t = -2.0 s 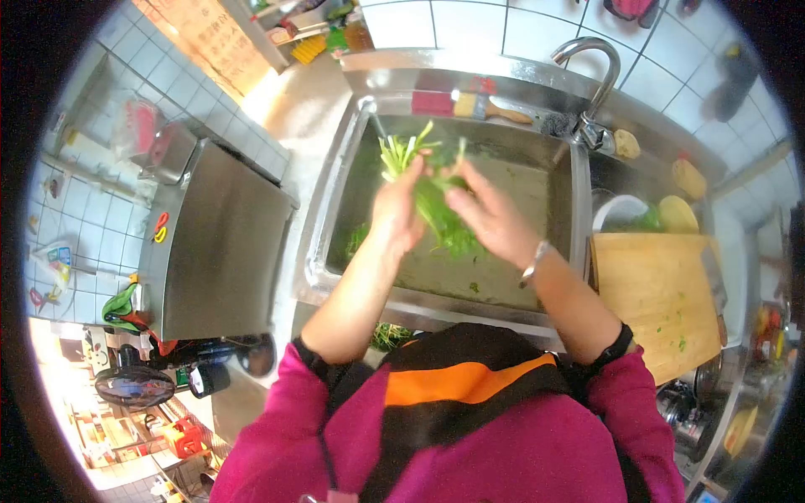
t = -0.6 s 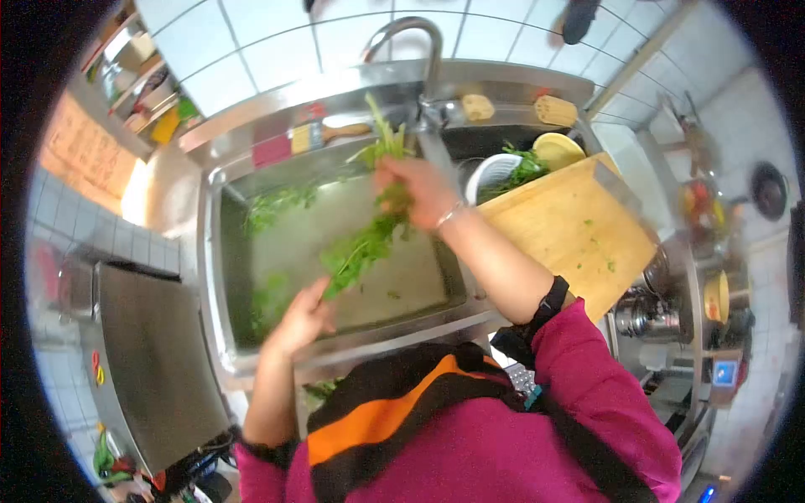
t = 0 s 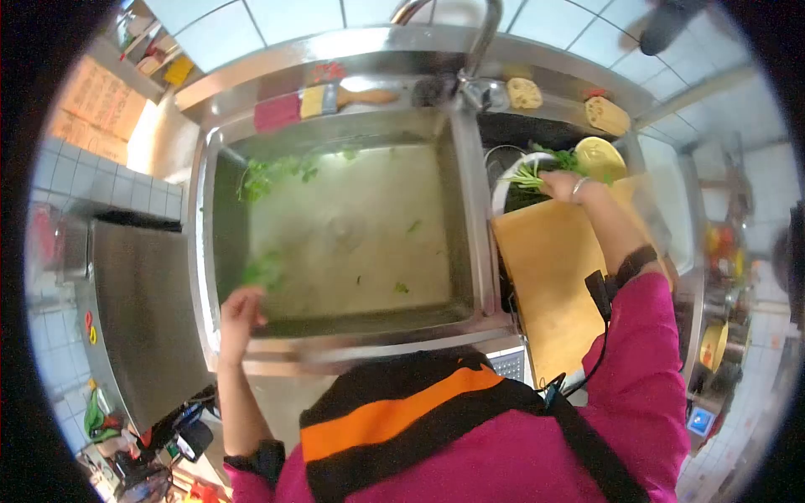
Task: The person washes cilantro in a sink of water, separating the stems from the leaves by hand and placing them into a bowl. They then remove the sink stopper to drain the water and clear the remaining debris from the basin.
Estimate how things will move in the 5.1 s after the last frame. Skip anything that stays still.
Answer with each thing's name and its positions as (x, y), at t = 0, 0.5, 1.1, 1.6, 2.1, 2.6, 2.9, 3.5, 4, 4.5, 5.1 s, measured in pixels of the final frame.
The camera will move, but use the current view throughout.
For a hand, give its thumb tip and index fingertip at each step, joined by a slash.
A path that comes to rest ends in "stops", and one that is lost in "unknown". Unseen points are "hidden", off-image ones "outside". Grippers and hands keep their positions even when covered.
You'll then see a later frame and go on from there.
large bunch of cilantro: (538, 180) (552, 164) (523, 182) hidden hidden hidden hidden hidden hidden hidden hidden
small bunch of cilantro sprigs: hidden hidden hidden hidden hidden hidden hidden (296, 298) (247, 294) (254, 309) (280, 296)
left hand: (255, 297)/(263, 295) (221, 290)/(223, 282) (297, 283)/(298, 276) (278, 282)/(280, 279) (274, 274)/(272, 266) (310, 298)/(312, 295) (289, 291)/(293, 304) (296, 292)/(305, 290) (229, 287)/(235, 282) (240, 307)/(248, 305) (282, 288)/(293, 284)
right hand: (544, 186)/(544, 177) (521, 189)/(523, 186) (331, 244)/(343, 251) (330, 213)/(337, 216) (371, 169)/(371, 172) (315, 298)/(325, 297) (321, 250)/(325, 246) (311, 297)/(313, 288) (324, 239)/(323, 237) (318, 224)/(317, 221) (298, 305)/(306, 301)

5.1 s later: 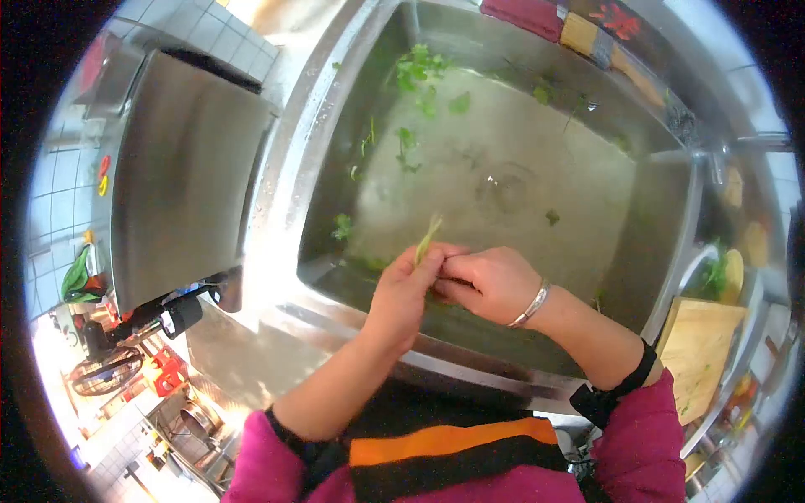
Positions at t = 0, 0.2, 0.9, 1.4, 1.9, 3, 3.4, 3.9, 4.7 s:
small bunch of cilantro sprigs: (425, 262) (368, 263) (389, 295) (265, 259) (274, 272) (349, 281) (460, 303) (408, 232) (430, 285)
left hand: (439, 254)/(456, 255) (352, 238)/(368, 240) (369, 275)/(386, 266) (208, 230)/(237, 223) (223, 257)/(261, 247) (306, 271)/(318, 269) (469, 264)/(485, 267) (384, 204)/(393, 200) (424, 250)/(431, 246)
right hand: (451, 291)/(460, 285) (492, 272)/(489, 266) (504, 252)/(505, 252) (379, 261)/(392, 246) (473, 204)/(477, 210) (486, 242)/(491, 247) (486, 314)/(499, 312) (585, 277)/(592, 285) (547, 266)/(541, 268)

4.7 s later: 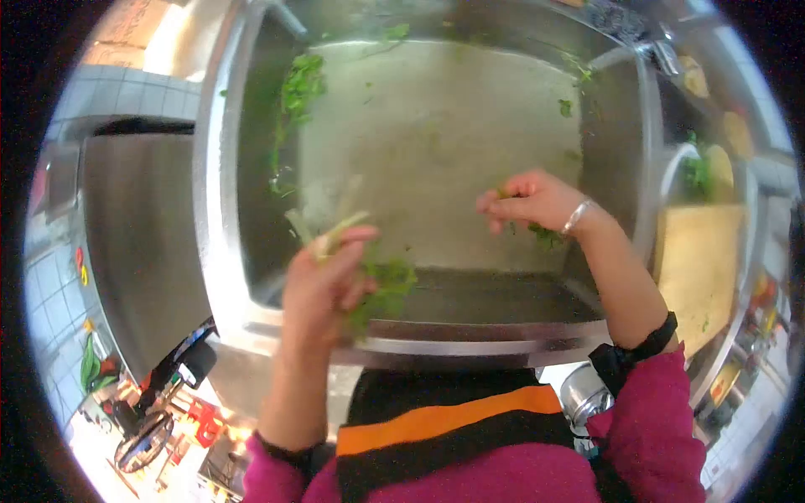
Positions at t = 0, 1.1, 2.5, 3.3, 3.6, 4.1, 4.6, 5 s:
small bunch of cilantro sprigs: (362, 270) (319, 225) (265, 230) (265, 304) (290, 301) (315, 261) (298, 281) (300, 281)
left hand: (343, 238)/(354, 230) (305, 181)/(318, 179) (239, 188)/(253, 182) (215, 272)/(229, 256) (257, 262)/(278, 252) (286, 221)/(307, 214) (261, 250)/(275, 247) (286, 252)/(305, 244)
right hand: (494, 211)/(492, 215) (464, 192)/(473, 205) (372, 212)/(349, 239) (351, 143)/(352, 142) (376, 178)/(378, 188) (373, 269)/(393, 277) (348, 101)/(340, 89) (423, 127)/(417, 120)

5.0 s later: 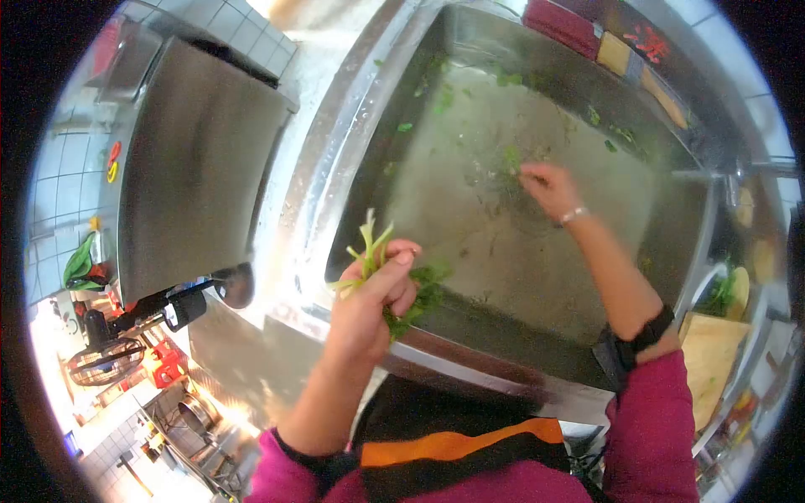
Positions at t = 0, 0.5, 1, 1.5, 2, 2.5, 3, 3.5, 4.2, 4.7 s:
small bunch of cilantro sprigs: (400, 284) (428, 281) (422, 290) (465, 301) (404, 254) (342, 269) (472, 405) (465, 477) (516, 495) (629, 486)
left hand: (398, 251)/(415, 250) (409, 246)/(420, 232) (402, 259)/(414, 265) (478, 275)/(477, 260) (350, 214)/(366, 217) (282, 222)/(299, 208) (510, 354)/(531, 333) (476, 466)/(533, 411) (575, 483)/(588, 458) (679, 463)/(691, 443)
right hand: (526, 181)/(521, 172) (491, 290)/(479, 274) (480, 141)/(473, 137) (502, 271)/(512, 275) (536, 230)/(533, 222) (613, 195)/(618, 189) (485, 418)/(458, 315) (522, 483)/(453, 446) (732, 430)/(706, 340) unknown

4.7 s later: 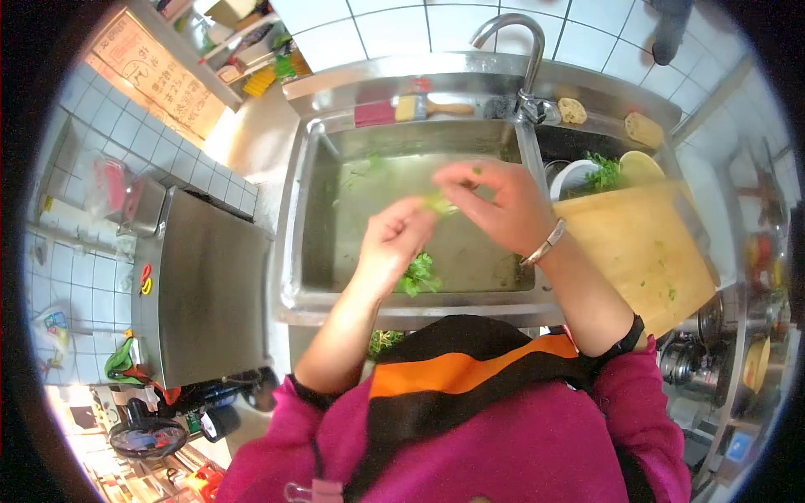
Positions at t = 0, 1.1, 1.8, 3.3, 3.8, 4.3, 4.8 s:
small bunch of cilantro sprigs: (423, 249) (423, 260) (390, 279) (462, 220) (594, 163) (599, 178) hidden
left hand: (429, 215)/(440, 208) (437, 220)/(441, 233) (357, 216)/(384, 239) (445, 218)/(447, 200) (331, 271)/(342, 259) (315, 288)/(324, 275) (337, 269)/(347, 259)
right hand: (457, 193)/(446, 164) (475, 181)/(468, 184) (412, 221)/(401, 222) (456, 200)/(453, 204) (592, 175)/(593, 171) (606, 156)/(601, 148) (609, 149)/(609, 153)

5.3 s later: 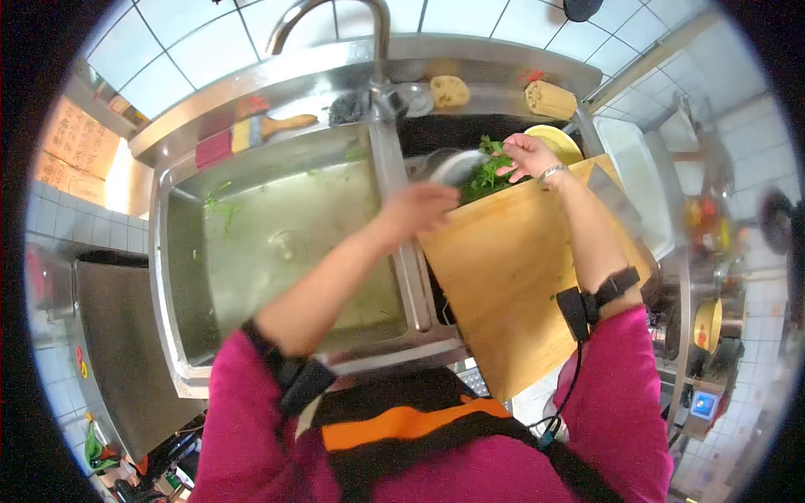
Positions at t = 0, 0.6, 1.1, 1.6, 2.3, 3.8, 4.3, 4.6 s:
small cilantro leaf scrap: hidden (535, 165) (578, 216) (597, 288) hidden hidden hidden hidden
left hand: (448, 204)/(455, 198) (505, 185)/(502, 182) (513, 160)/(502, 150) (510, 189)/(518, 188) (179, 399)/(170, 390) (212, 364)/(213, 361) stops
right hand: (506, 146)/(503, 151) (541, 163)/(540, 163) (587, 222)/(583, 212) (604, 292)/(602, 284) (333, 241)/(339, 237) (320, 265)/(321, 263) (482, 148)/(466, 139) (473, 145)/(463, 140)

